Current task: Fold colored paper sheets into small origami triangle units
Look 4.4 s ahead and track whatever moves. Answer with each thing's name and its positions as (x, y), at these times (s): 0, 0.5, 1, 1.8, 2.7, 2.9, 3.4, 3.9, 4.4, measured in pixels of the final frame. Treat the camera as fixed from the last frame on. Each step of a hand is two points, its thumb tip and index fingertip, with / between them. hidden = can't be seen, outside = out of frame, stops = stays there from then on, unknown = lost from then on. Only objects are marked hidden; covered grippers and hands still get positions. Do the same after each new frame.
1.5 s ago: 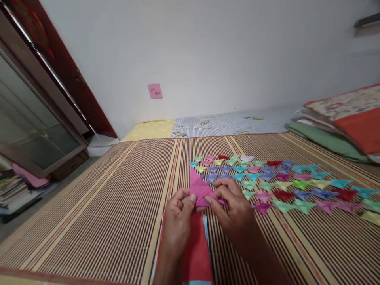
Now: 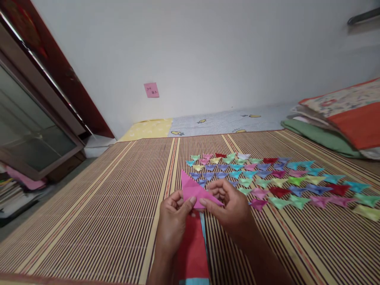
magenta origami paper: (197, 194) (195, 191) (190, 192) (208, 194) (194, 192) (195, 191) (199, 195) (216, 188) (198, 202)
left hand: (200, 198)/(196, 199) (198, 194)/(197, 194) (195, 194)/(192, 198) (210, 204)/(203, 215) (197, 198)/(197, 194) (201, 197)/(201, 194) (206, 201)/(206, 197) (201, 204)/(199, 211) (194, 197)/(197, 201)
right hand: (203, 199)/(208, 192) (195, 200)/(199, 203) (210, 193)/(221, 208) (213, 188)/(216, 200) (202, 198)/(203, 197) (195, 199)/(197, 208) (221, 182)/(218, 181) (219, 185)/(220, 193) (206, 194)/(201, 199)

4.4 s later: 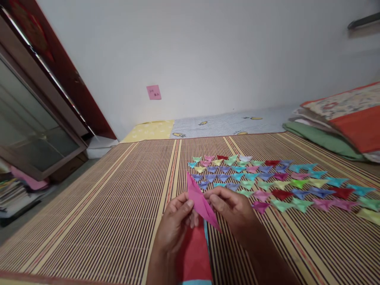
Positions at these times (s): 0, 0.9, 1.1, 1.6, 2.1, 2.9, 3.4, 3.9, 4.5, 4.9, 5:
magenta origami paper: (201, 203) (207, 215) (208, 216) (207, 216) (207, 213) (199, 201) (201, 203) (200, 199) (198, 201) (199, 208) (199, 208)
left hand: (197, 199)/(200, 202) (201, 207)/(207, 213) (202, 208)/(208, 213) (202, 208)/(207, 214) (202, 207)/(206, 213) (202, 204)/(200, 187) (199, 201)/(201, 193) (194, 209)/(200, 189) (197, 196)/(195, 195) (193, 194)/(194, 196) (192, 195)/(193, 196)
right hand: (209, 195)/(204, 200) (206, 198)/(206, 206) (206, 200)/(206, 205) (206, 201)/(207, 204) (208, 205)/(207, 206) (209, 199)/(198, 197) (214, 194)/(203, 191) (208, 192)/(205, 188) (204, 195)/(204, 199) stops

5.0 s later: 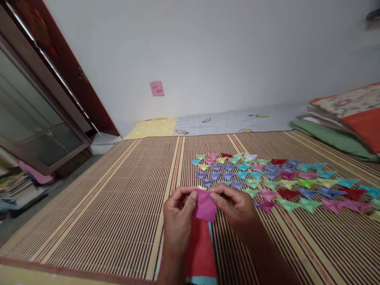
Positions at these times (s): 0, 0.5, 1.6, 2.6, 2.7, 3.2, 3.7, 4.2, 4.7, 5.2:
magenta origami paper: (205, 205) (206, 204) (201, 193) (196, 195) (195, 196) (193, 196) (193, 199) (201, 205) (212, 210) (213, 215)
left hand: (197, 192)/(198, 193) (195, 191)/(195, 196) (200, 193)/(197, 196) (195, 188)/(195, 184) (197, 189)/(196, 183) (196, 187)/(197, 183) (204, 194)/(201, 194) (210, 203)/(203, 208) (208, 199)/(206, 219) (212, 207)/(213, 208)
right hand: (211, 193)/(207, 197) (210, 196)/(209, 200) (206, 195)/(208, 200) (207, 198)/(205, 189) (207, 198)/(206, 191) (207, 196)/(204, 190) (204, 195)/(205, 190) (208, 194)/(208, 201) stops

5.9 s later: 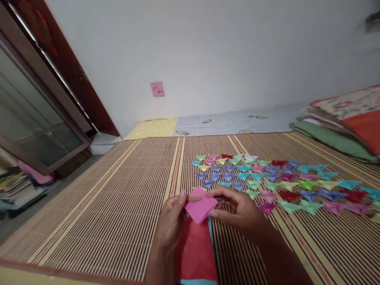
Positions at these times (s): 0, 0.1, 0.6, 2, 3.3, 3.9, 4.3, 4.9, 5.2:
magenta origami paper: (200, 206) (200, 206) (200, 205) (201, 213) (204, 218) (201, 215) (200, 212) (198, 210) (197, 209)
left hand: (189, 191)/(199, 196) (189, 191)/(200, 197) (189, 192)/(200, 197) (206, 204)/(206, 208) (208, 206)/(207, 219) (209, 207)/(210, 213) (209, 208)/(207, 212) (204, 206)/(204, 210) (201, 202)/(198, 207)
right hand: (211, 210)/(206, 198) (210, 208)/(207, 199) (210, 207)/(207, 201) (205, 199)/(207, 199) (208, 203)/(211, 206) (203, 208)/(204, 204) (204, 199)/(208, 211) stops

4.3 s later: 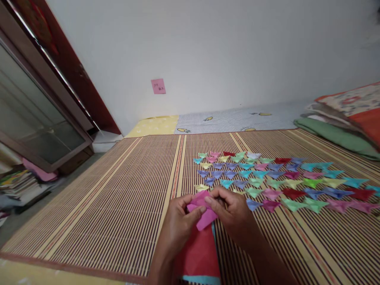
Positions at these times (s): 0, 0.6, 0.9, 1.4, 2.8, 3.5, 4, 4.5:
magenta origami paper: (202, 210) (200, 208) (200, 206) (202, 207) (207, 206) (205, 212) (199, 205) (197, 203)
left hand: (212, 205)/(210, 209) (207, 204)/(207, 207) (203, 199)/(201, 205) (206, 199)/(198, 205) (210, 202)/(203, 200) (213, 209)/(203, 214) (202, 201)/(199, 199) (199, 199)/(196, 202)
right hand: (207, 197)/(211, 208) (207, 196)/(208, 206) (207, 196)/(209, 207) (208, 194)/(213, 207) (210, 192)/(212, 200) (206, 195)/(208, 203) (200, 201)/(204, 209) (204, 198)/(204, 206)

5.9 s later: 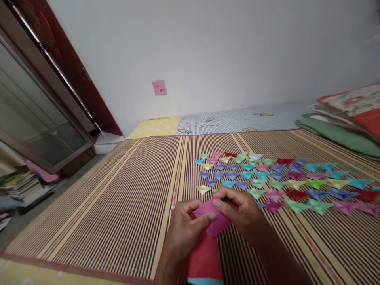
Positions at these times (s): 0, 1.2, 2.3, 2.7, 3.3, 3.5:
magenta origami paper: (213, 216) (210, 181) (207, 193) (203, 196) stops
left hand: (216, 212)/(207, 223) (210, 195)/(206, 191) (209, 198)/(206, 196) (206, 196)/(206, 202) (205, 196)/(206, 199) (204, 196)/(203, 197)
right hand: (213, 200)/(215, 210) (214, 188)/(215, 191) (213, 194)/(213, 202) (210, 196)/(210, 201) (213, 195)/(214, 203) (212, 194)/(213, 204)

